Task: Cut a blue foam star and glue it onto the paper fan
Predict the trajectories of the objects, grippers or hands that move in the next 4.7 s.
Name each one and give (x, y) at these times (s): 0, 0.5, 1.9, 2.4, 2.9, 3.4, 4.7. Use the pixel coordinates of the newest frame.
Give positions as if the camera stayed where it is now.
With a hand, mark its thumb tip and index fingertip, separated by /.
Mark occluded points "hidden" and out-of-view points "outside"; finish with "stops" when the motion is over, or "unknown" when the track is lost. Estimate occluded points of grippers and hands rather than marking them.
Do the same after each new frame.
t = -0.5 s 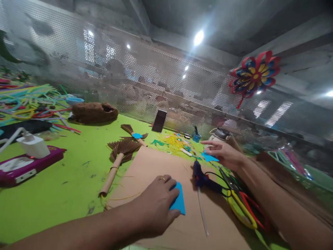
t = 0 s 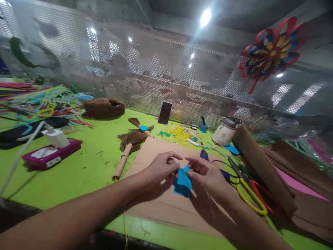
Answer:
blue foam piece: (182, 187) (184, 186) (185, 182) stops
left hand: (179, 171)/(183, 161) (182, 173)/(184, 166) (181, 180)/(181, 187) (181, 178)/(180, 186) (184, 192)/(179, 184) (184, 190)/(181, 183) (184, 189)/(181, 184)
right hand: (185, 175)/(184, 161) (201, 179)/(197, 181) (196, 198)/(192, 201) (197, 197)/(192, 200) (197, 198)/(188, 191) (197, 198)/(188, 194) (202, 192)/(194, 189)

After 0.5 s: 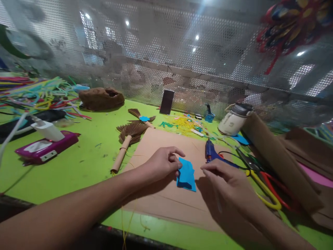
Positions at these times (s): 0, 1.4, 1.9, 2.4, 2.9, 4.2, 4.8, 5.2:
left hand: (185, 166)/(186, 158) (183, 173)/(183, 180) (184, 171)/(183, 179) (186, 185)/(181, 178) (187, 184)/(183, 176) (187, 182)/(183, 177) (186, 183)/(182, 177) (179, 164)/(177, 173)
right hand: (205, 172)/(202, 175) (199, 191)/(196, 195) (201, 191)/(196, 194) (201, 192)/(191, 185) (201, 192)/(191, 188) (206, 187)/(198, 183) (201, 192)/(191, 186) (200, 193)/(190, 186)

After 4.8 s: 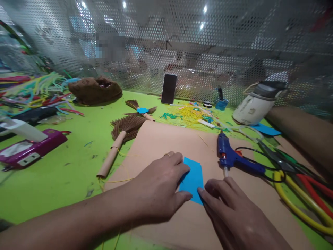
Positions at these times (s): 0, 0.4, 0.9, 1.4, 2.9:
left hand: (190, 194)/(185, 184) (179, 170)/(177, 182) (187, 196)/(178, 203) (190, 191)/(184, 196) (191, 206)/(186, 209)
right hand: (211, 205)/(197, 195) (210, 205)/(196, 194) (213, 205)/(203, 204) (212, 203)/(204, 208) (207, 207)/(201, 210)

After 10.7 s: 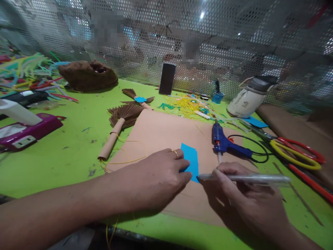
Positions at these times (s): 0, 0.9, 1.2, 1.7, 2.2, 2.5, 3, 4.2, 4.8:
silver pen: (243, 179) (259, 181) (242, 187) (234, 187) (238, 188) (241, 187) (240, 196) (245, 195) (255, 195)
right hand: (217, 175)/(215, 184) (224, 174)/(222, 178) (209, 184)/(210, 191) (207, 182)/(201, 187) (209, 183)/(208, 193) (213, 182)/(212, 191) (210, 190)/(206, 195) (209, 187)/(214, 203) (216, 186)/(219, 200)

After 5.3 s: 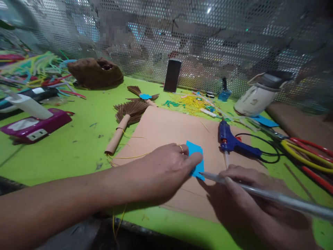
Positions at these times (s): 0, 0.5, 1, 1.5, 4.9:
silver pen: (265, 194) (242, 185) (235, 179) (233, 180) hidden
left hand: (193, 171)/(194, 174) (185, 167)/(191, 171) (188, 167)/(192, 170) (188, 167)/(191, 170) (191, 178)/(192, 176)
right hand: (225, 184)/(220, 185) (212, 183)/(206, 184) (207, 177)/(203, 180) (204, 178)/(201, 180) unknown

